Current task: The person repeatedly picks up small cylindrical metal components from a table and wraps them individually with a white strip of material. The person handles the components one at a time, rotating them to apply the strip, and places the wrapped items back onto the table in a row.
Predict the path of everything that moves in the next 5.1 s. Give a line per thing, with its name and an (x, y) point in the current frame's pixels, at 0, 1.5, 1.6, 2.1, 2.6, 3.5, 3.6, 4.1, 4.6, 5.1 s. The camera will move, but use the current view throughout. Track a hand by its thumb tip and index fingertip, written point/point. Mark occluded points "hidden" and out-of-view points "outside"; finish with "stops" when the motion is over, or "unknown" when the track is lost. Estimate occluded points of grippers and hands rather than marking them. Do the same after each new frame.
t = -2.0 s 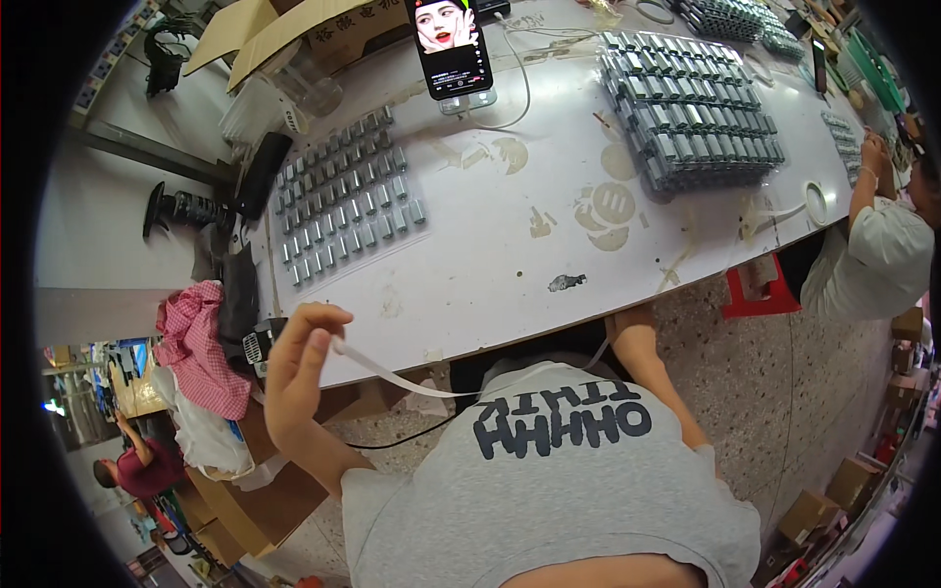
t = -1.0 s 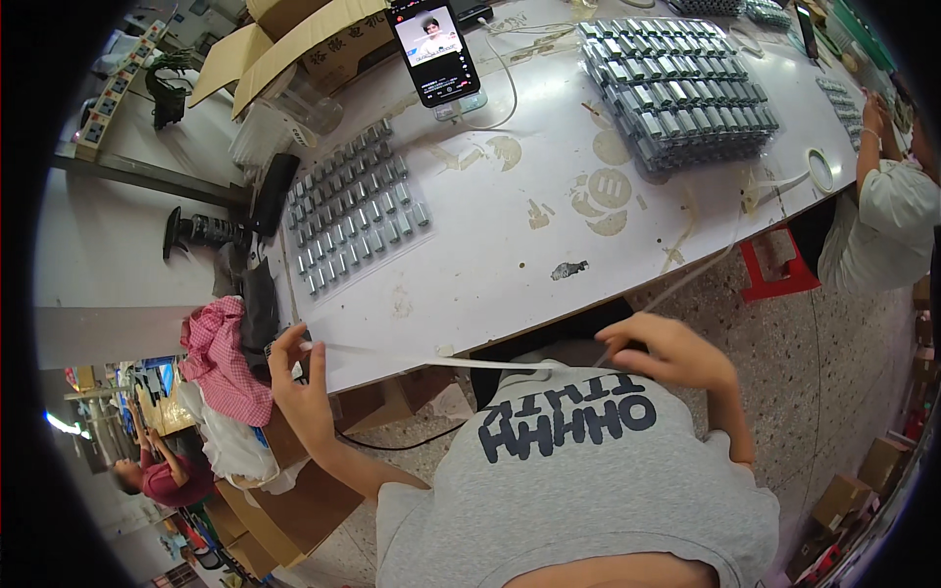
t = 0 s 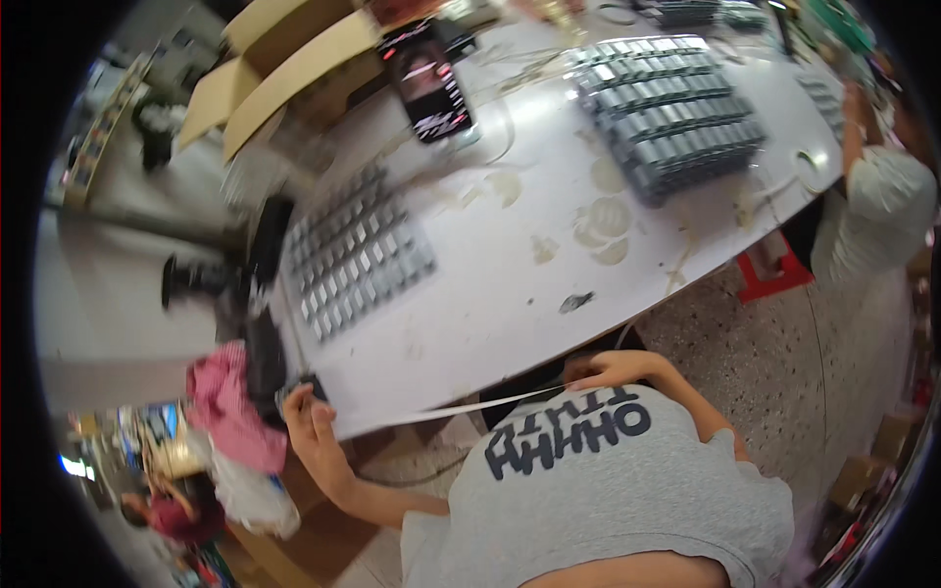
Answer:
long white tape strip: (470, 407) (480, 416) (507, 406) (504, 409) (520, 374) (519, 327) (508, 333) (483, 376) (460, 349) (493, 340)
left hand: (316, 409)/(310, 396) (433, 339)/(430, 319) (427, 344)/(421, 324) (489, 348)/(481, 323) (523, 313)/(514, 281) (505, 318)/(488, 286) (445, 311)/(424, 288) (313, 262)/(308, 262) (293, 243)/(288, 242) (288, 237)/(281, 235)
right hand: (572, 391)/(569, 386) (628, 350)/(624, 343) (612, 337)/(604, 331) (569, 337)/(552, 318) (516, 329)/(498, 306) (527, 318)/(525, 314) (527, 297)/(519, 297) (471, 313)/(462, 326) (470, 332)/(453, 333) (470, 276)/(458, 285)

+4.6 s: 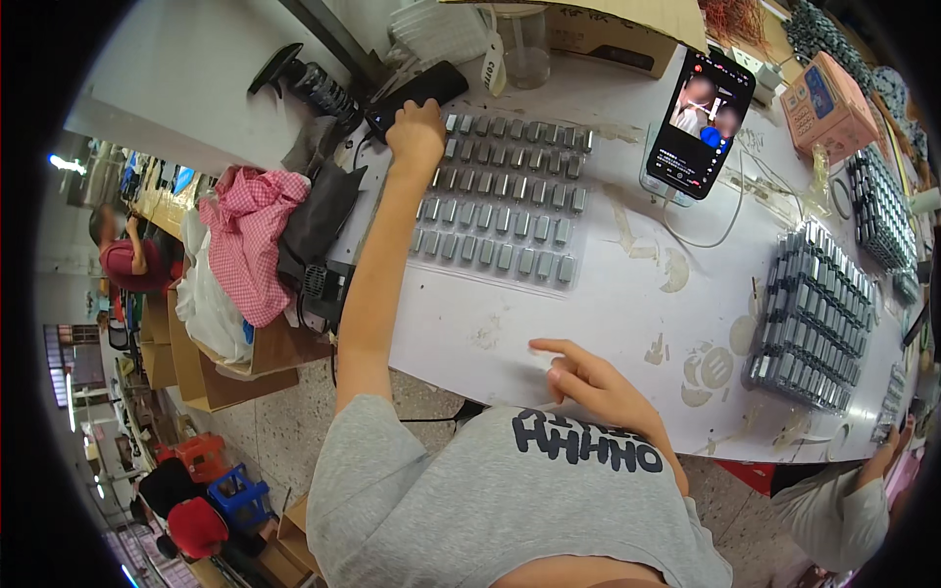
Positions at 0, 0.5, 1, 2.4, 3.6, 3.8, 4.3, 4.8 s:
long white tape strip: (532, 376) (565, 392) (589, 404) (720, 493) (725, 475) (809, 294) (749, 382) (749, 384)
small cylindrical metal motor: hidden hidden (514, 212) (772, 387) (741, 258) (729, 228) (776, 275) (740, 272)
left hand: (436, 121)/(432, 115) (436, 112)/(431, 103) (519, 236)/(503, 201) (778, 409)/(782, 377) (682, 175)/(650, 76) (724, 269)/(753, 140) (772, 302)/(796, 195) (723, 309)/(767, 226)
right hand: (555, 373)/(535, 354) (595, 328)/(574, 318) (645, 360)/(634, 302) (753, 433)/(748, 422) (782, 352)/(787, 332) (813, 320)/(812, 302) (803, 349)/(798, 332) (822, 338)/(796, 329)

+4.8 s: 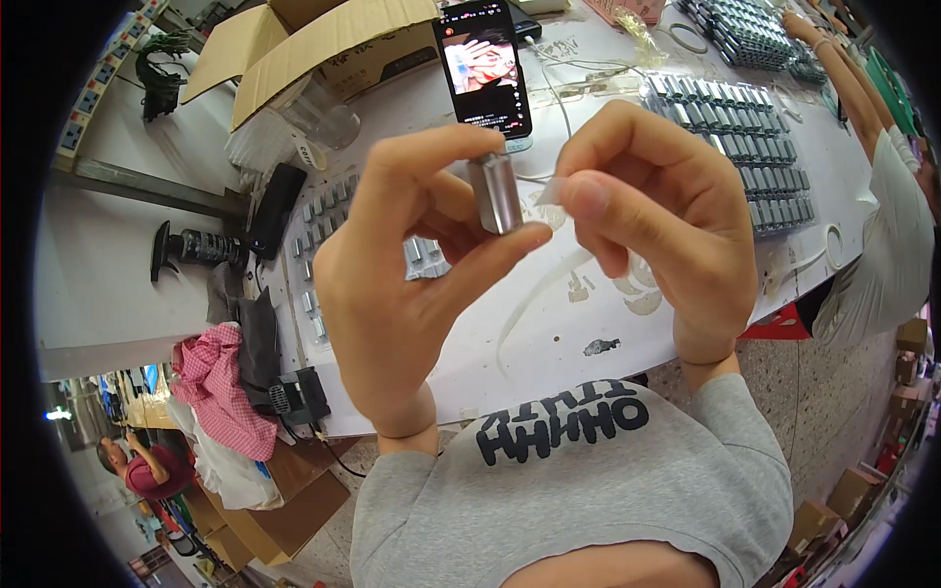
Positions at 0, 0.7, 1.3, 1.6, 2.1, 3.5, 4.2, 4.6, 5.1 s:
long white tape strip: (532, 294) (580, 224) (589, 212) (591, 209) (569, 199) (566, 309) (582, 283) (531, 293) (493, 377)
small cylindrical metal motor: (496, 193) (503, 211) (492, 216) (496, 210) (509, 189) (545, 215) (398, 132) (285, 235) hidden
left hand: (516, 232)/(482, 136) (500, 238)/(493, 160) (519, 294)/(487, 199) (501, 249)/(484, 158) (499, 228)/(505, 153) (578, 279)/(532, 137) (430, 155)/(377, 116) (295, 233)/(278, 223) (305, 220)/(294, 208)
right hand: (586, 190)/(573, 201) (525, 242)/(548, 228) (521, 226)/(540, 217) (523, 222)/(542, 214) (510, 207)/(535, 197) (593, 198)/(581, 223) (614, 182)/(606, 170) (546, 224)/(543, 212) (548, 274)/(551, 245)

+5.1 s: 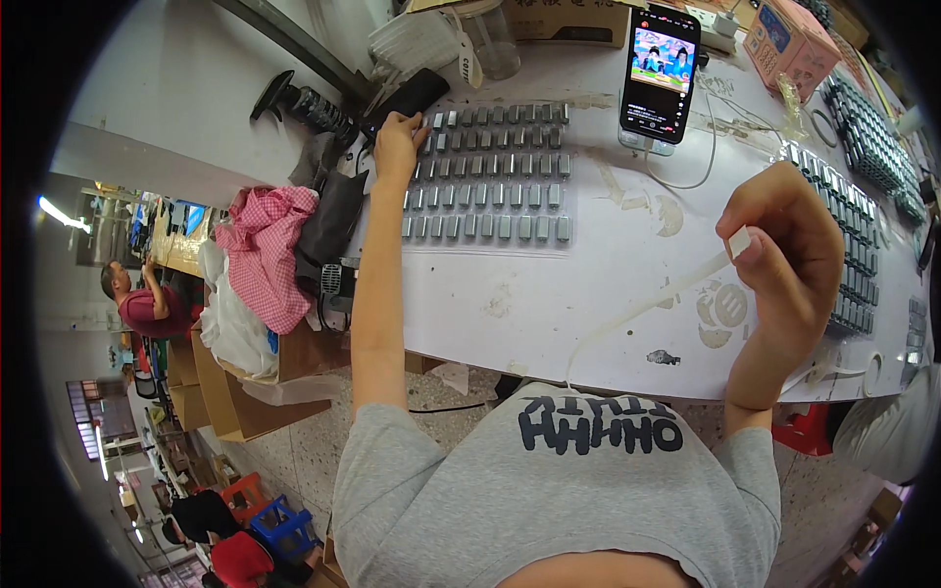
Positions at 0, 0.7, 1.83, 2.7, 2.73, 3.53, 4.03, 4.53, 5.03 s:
long white tape strip: (640, 310) (564, 391) (530, 395) (541, 383) (542, 384) (693, 425) (631, 381) (630, 375) (560, 394)
left hand: (426, 129)/(420, 114) (554, 304)/(550, 270) (502, 298)/(494, 302) (519, 332)/(515, 327) (528, 338)/(525, 333) (561, 450)/(571, 428) (558, 364)/(565, 363) (563, 371)/(566, 357) (535, 430)/(547, 409)
right hand: (737, 232)/(731, 217) (588, 308)/(607, 294) (548, 313)/(564, 311) (687, 362)/(690, 363) (699, 381)/(697, 382) (673, 426)/(649, 445) (673, 366)/(652, 376) (691, 371)/(674, 358) (608, 359)/(630, 340)

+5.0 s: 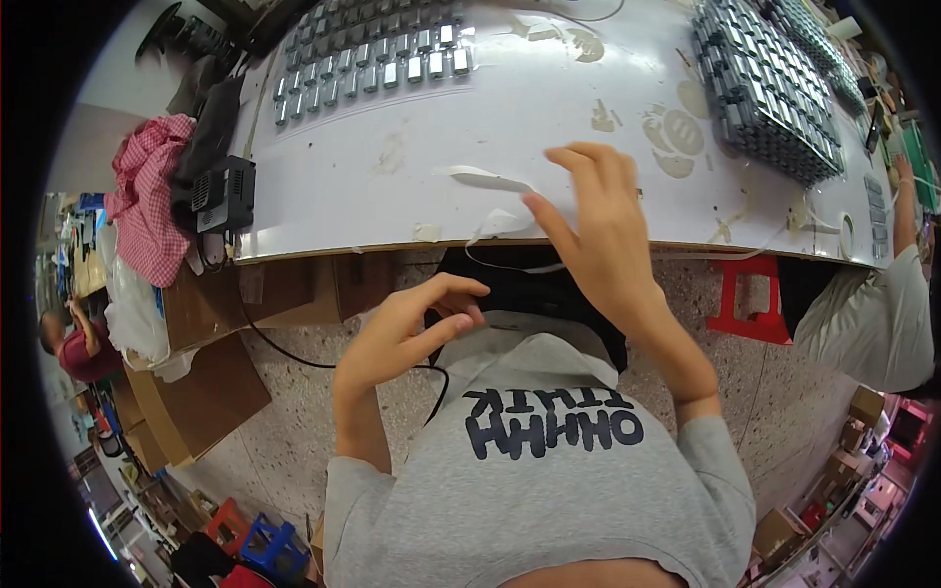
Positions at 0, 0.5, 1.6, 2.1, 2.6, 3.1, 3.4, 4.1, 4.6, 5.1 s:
long white tape strip: (493, 265) (484, 251) (479, 236) (511, 208) (503, 227) (680, 299) (729, 323) (617, 290) (665, 268) (653, 252)
small cylindrical metal motor: hidden hidden hidden hidden hidden hidden (521, 29) (618, 228) (613, 245) (625, 229)
left hand: (470, 322)/(481, 292) (375, 202)/(385, 187) (461, 203)/(449, 192) (310, 19)/(297, 20) (304, 26)/(297, 20) outside (524, 27)/(531, 12) (627, 271)/(618, 177) (600, 275)/(618, 191) (605, 276)/(620, 193)
right hand: (545, 195)/(568, 161) (479, 172)/(479, 161) (475, 199)/(476, 198) (517, 130)/(517, 143) (539, 191)/(527, 200) (759, 298)/(741, 288) (748, 234)/(723, 220) (648, 261)/(661, 259) (636, 260)/(657, 260) (620, 250)/(660, 250)

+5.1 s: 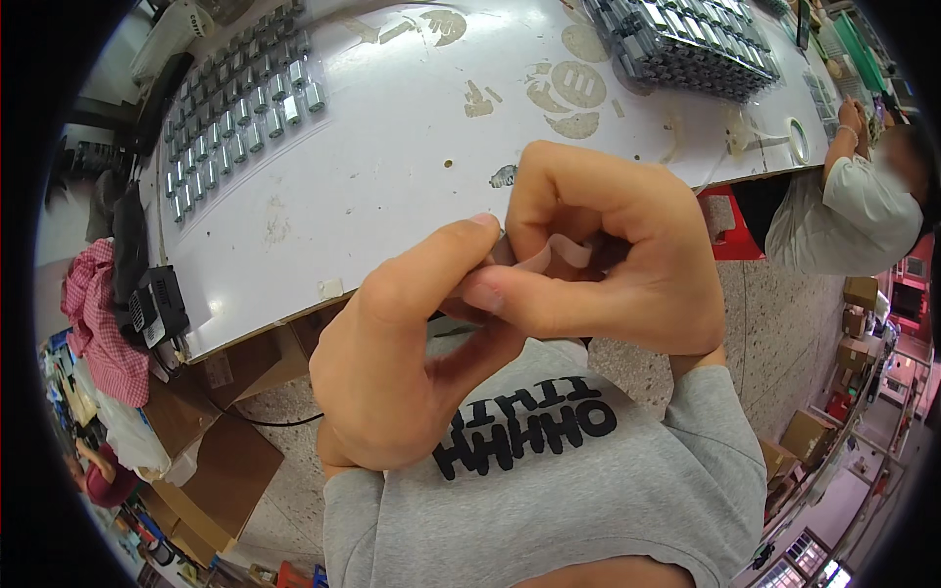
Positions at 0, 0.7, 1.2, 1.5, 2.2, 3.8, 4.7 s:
long white tape strip: (556, 253) (557, 199) (562, 220) (552, 199) (497, 222) (600, 191) (555, 239)
small cylindrical metal motor: (497, 253) (485, 248) (495, 210) (484, 217) (458, 232) (490, 224) (489, 200)
left hand: (498, 304)/(463, 224) (542, 294)/(448, 155) (486, 261)/(427, 121) (506, 256)/(500, 127) (500, 261)/(461, 164) (486, 240)/(489, 157) (501, 246)/(450, 136)
right hand: (490, 289)/(545, 268) (515, 253)/(494, 217) (489, 291)/(496, 184) (483, 231)/(516, 203) (526, 217)/(542, 223) (514, 205)/(540, 212) (533, 203)/(532, 210)

